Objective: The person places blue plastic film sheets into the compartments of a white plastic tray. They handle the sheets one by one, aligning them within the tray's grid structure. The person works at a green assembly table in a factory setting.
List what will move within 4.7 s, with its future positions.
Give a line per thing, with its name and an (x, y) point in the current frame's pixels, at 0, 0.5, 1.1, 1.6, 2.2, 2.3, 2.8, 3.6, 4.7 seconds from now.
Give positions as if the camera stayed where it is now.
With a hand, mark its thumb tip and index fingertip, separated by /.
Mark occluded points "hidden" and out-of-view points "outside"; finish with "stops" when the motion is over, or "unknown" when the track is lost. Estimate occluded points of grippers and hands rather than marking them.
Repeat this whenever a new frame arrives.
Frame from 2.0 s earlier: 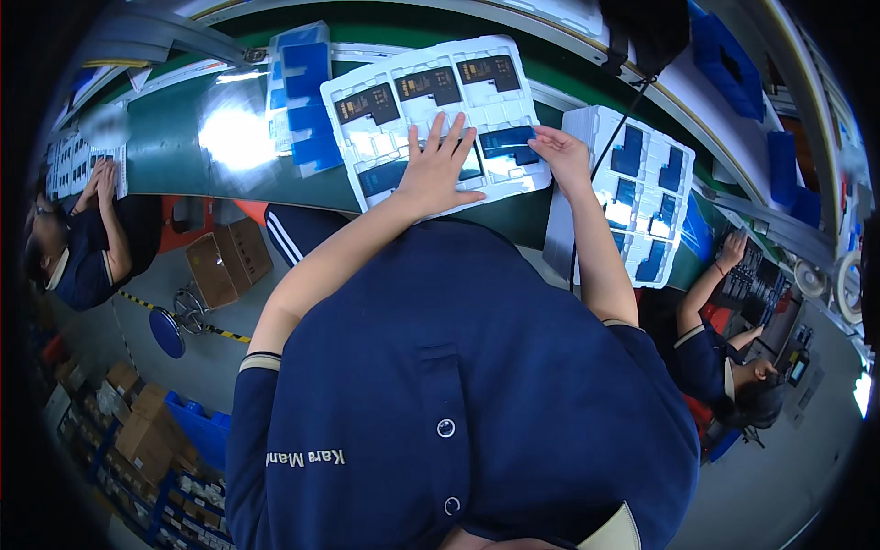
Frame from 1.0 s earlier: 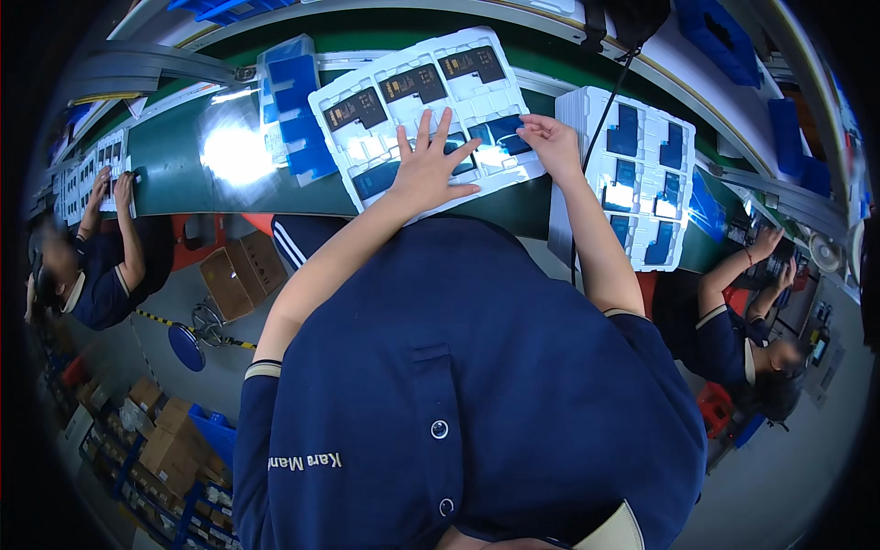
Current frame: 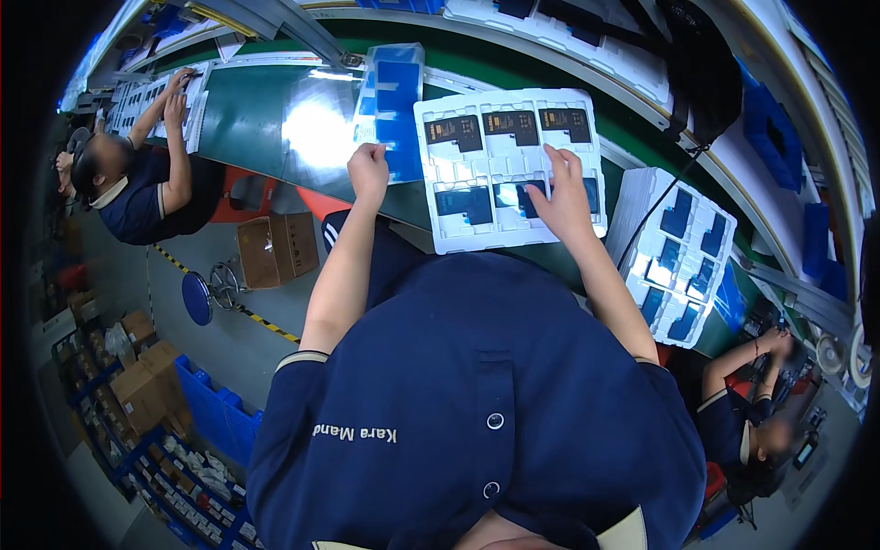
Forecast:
clear backing sheet: (397, 121) (390, 119) (412, 188) (389, 200) (319, 202) (326, 196) (336, 198) (344, 195) (427, 207)
blue film piece: hidden hidden (427, 184) (397, 180) (466, 117) (459, 123) (458, 133) stops
left hand: (383, 147)/(378, 151) (365, 144)/(363, 139) (410, 196)/(401, 182) (376, 191)/(378, 207) (320, 192)/(323, 196) (321, 192)/(322, 195) (330, 193)/(331, 195) (334, 190)/(322, 178) (396, 193)/(397, 209)
right hand: (534, 187)/(548, 148) (452, 199)/(455, 162) (440, 186)/(438, 172) (412, 169)/(411, 165) (486, 123)/(490, 116) (480, 126)/(485, 114) (476, 130)/(481, 122) (473, 132)/(477, 119) (467, 169)/(463, 163)

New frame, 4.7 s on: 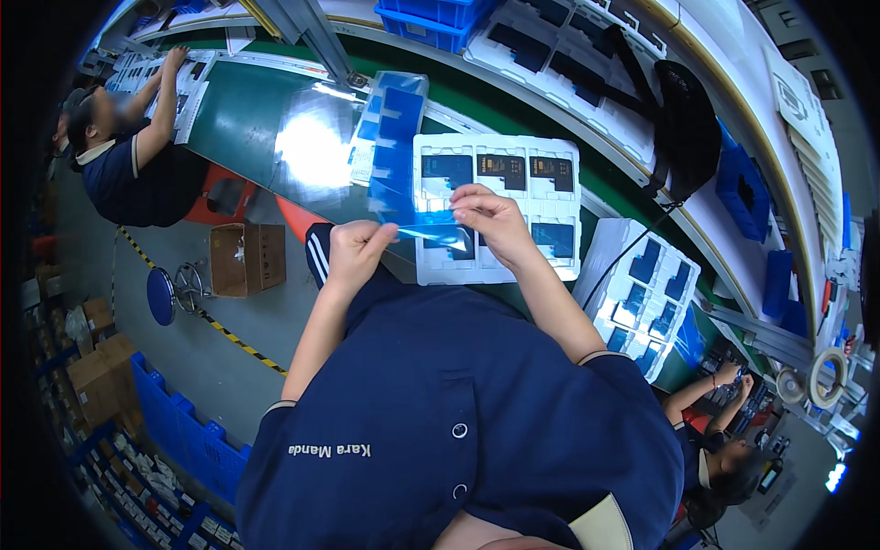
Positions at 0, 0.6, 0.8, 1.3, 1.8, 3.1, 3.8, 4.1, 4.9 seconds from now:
clear backing sheet: (419, 239) (391, 265) (393, 265) (393, 264) (399, 262) (412, 253) (399, 257) (398, 256) (392, 249)
blue film piece: (435, 224) (499, 165) stops
blue film piece: hidden hidden hidden hidden hidden (395, 201) (387, 198) (384, 196) (371, 190)
left hand: (392, 222)/(389, 237) (364, 207)/(372, 217) (366, 207)/(375, 215) (368, 208)/(376, 215) (382, 217)/(383, 209) (367, 208)/(384, 224) (367, 205)/(379, 217) (376, 214)/(380, 214) (366, 215)/(364, 197)
right hand: (461, 207)/(459, 202) (517, 165)/(523, 157) (516, 166)/(523, 158) (516, 166)/(521, 159) (516, 166)/(525, 151) (562, 174)/(569, 165) stops

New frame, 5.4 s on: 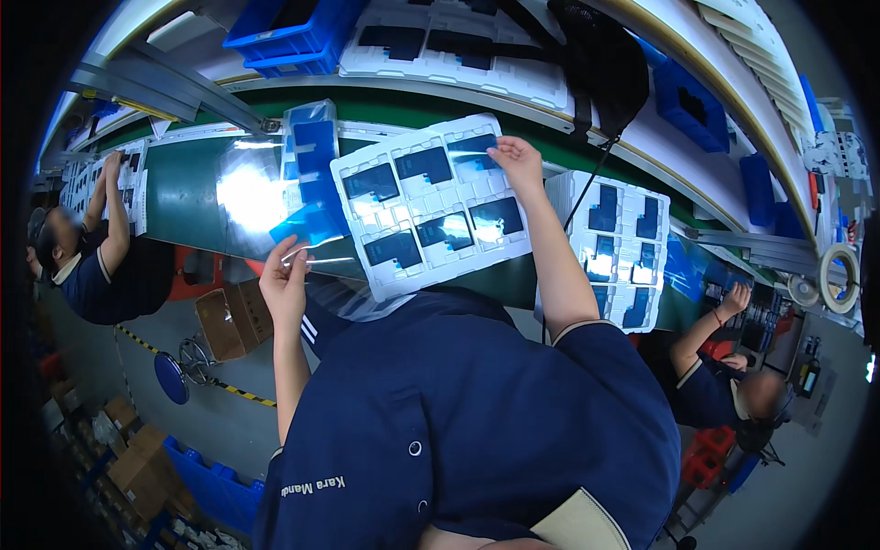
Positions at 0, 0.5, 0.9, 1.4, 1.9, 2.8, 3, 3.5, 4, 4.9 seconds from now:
clear backing sheet: (337, 278) (338, 276) (337, 276) (340, 275) (394, 265) (393, 245) (393, 261) stops
blue film piece: (473, 153) (472, 150) (472, 148) (468, 150) (462, 146) (464, 147) (469, 185) (475, 145) (472, 151) (469, 151)
blue film piece: (300, 227) (301, 228) (301, 227) (299, 227) (385, 239) (379, 233) (387, 245) stops
left hand: (301, 253)/(295, 238) (304, 254)/(298, 239) (303, 253)/(298, 237) (291, 248)/(287, 234) (367, 250)/(370, 240) (365, 250)/(368, 245) (376, 256)/(376, 255) (382, 252)/(385, 253) stops
right hand: (485, 154)/(489, 143) (488, 147)/(494, 138) (488, 146)/(494, 139) (487, 148)/(493, 131) (475, 148)/(483, 130) (477, 160)/(479, 157) (489, 188)/(489, 184) (489, 142)/(492, 131) (484, 145)/(487, 137) (483, 146)/(487, 136)

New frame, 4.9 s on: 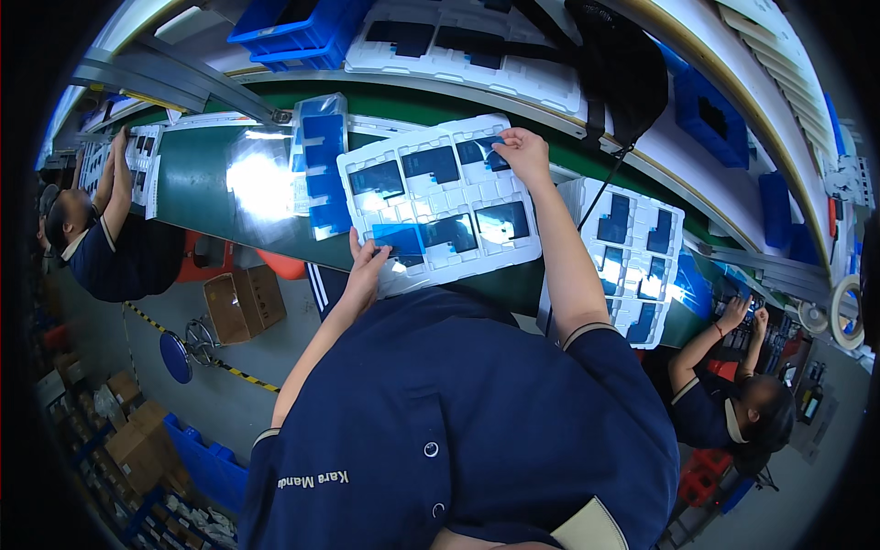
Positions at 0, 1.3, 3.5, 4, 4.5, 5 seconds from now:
white plastic compartment tray: (439, 202) (444, 200) (666, 293) (621, 275) (617, 265) (626, 273)
blue film piece: (502, 221) (502, 221) (645, 373) (603, 335) (600, 322) (600, 322)
clear backing sheet: (401, 260) (406, 255) (441, 270) (427, 259) (450, 266) (449, 232)
blue film piece: (375, 179) (375, 179) (729, 261) (665, 240) (664, 232) (664, 232)
blue film piece: (430, 164) (430, 164) (713, 318) (660, 289) (656, 280) (656, 280)
blue film piece: (481, 151) (488, 149) (691, 364) (653, 335) (644, 327) (644, 327)
blue film piece: (397, 239) (401, 235) (386, 199) (369, 205) (396, 216) (410, 214)
left hand: (385, 247)/(388, 250) (389, 243)/(390, 245) (372, 223)/(390, 226) (351, 225)/(363, 223) (373, 237)/(385, 236) (385, 238)/(391, 241)
right hand: (495, 147)/(500, 137) (500, 138)/(510, 139) (676, 373)/(676, 350) (636, 338)/(638, 331) (630, 324)/(634, 344) (485, 270)/(488, 222)

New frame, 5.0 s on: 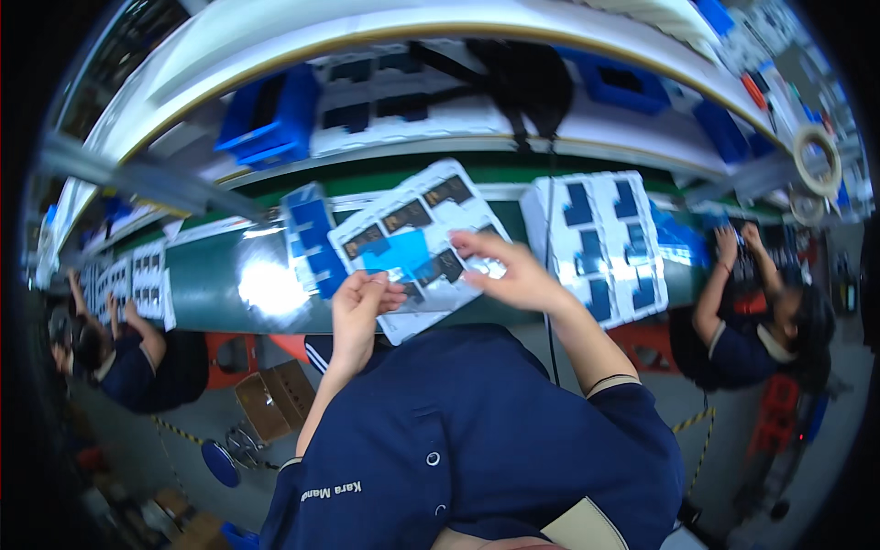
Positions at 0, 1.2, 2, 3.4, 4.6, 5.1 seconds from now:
clear backing sheet: (429, 256) (326, 321) (272, 280) stops
blue film piece: (396, 253) (399, 233) (411, 280) stops
left hand: (381, 277)/(387, 280) (310, 308)/(310, 311) (408, 322)/(374, 289) (409, 328)/(391, 300) (408, 328)/(379, 300) (408, 327)/(386, 310)
right hand: (468, 277)/(456, 237) (410, 223)/(408, 222) (423, 281)/(420, 272) (418, 284)/(420, 276) (426, 274)/(428, 266) (425, 277)/(427, 269)

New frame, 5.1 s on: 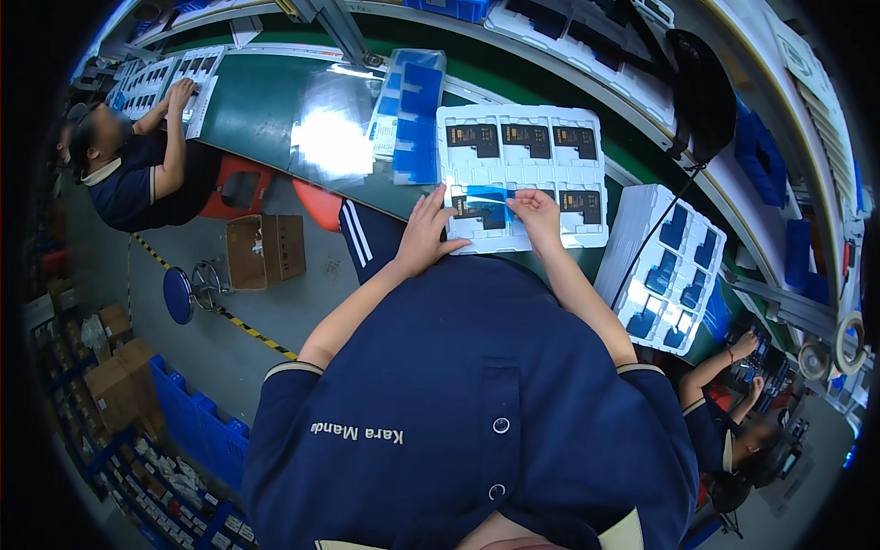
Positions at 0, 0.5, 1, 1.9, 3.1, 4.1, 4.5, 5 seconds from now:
left hand: (466, 241)/(453, 213) (465, 241)/(447, 205) (465, 242)/(460, 209) (465, 241)/(460, 213) (464, 241)/(449, 207) (453, 227)/(441, 197) (400, 161)/(393, 172) (400, 164)/(399, 163)
right hand: (508, 202)/(514, 195) (496, 208)/(501, 201) (495, 206)/(501, 201) (491, 212)/(495, 206) (495, 207)/(499, 198) (501, 209)/(508, 185) (505, 212)/(504, 193) (494, 208)/(503, 184)

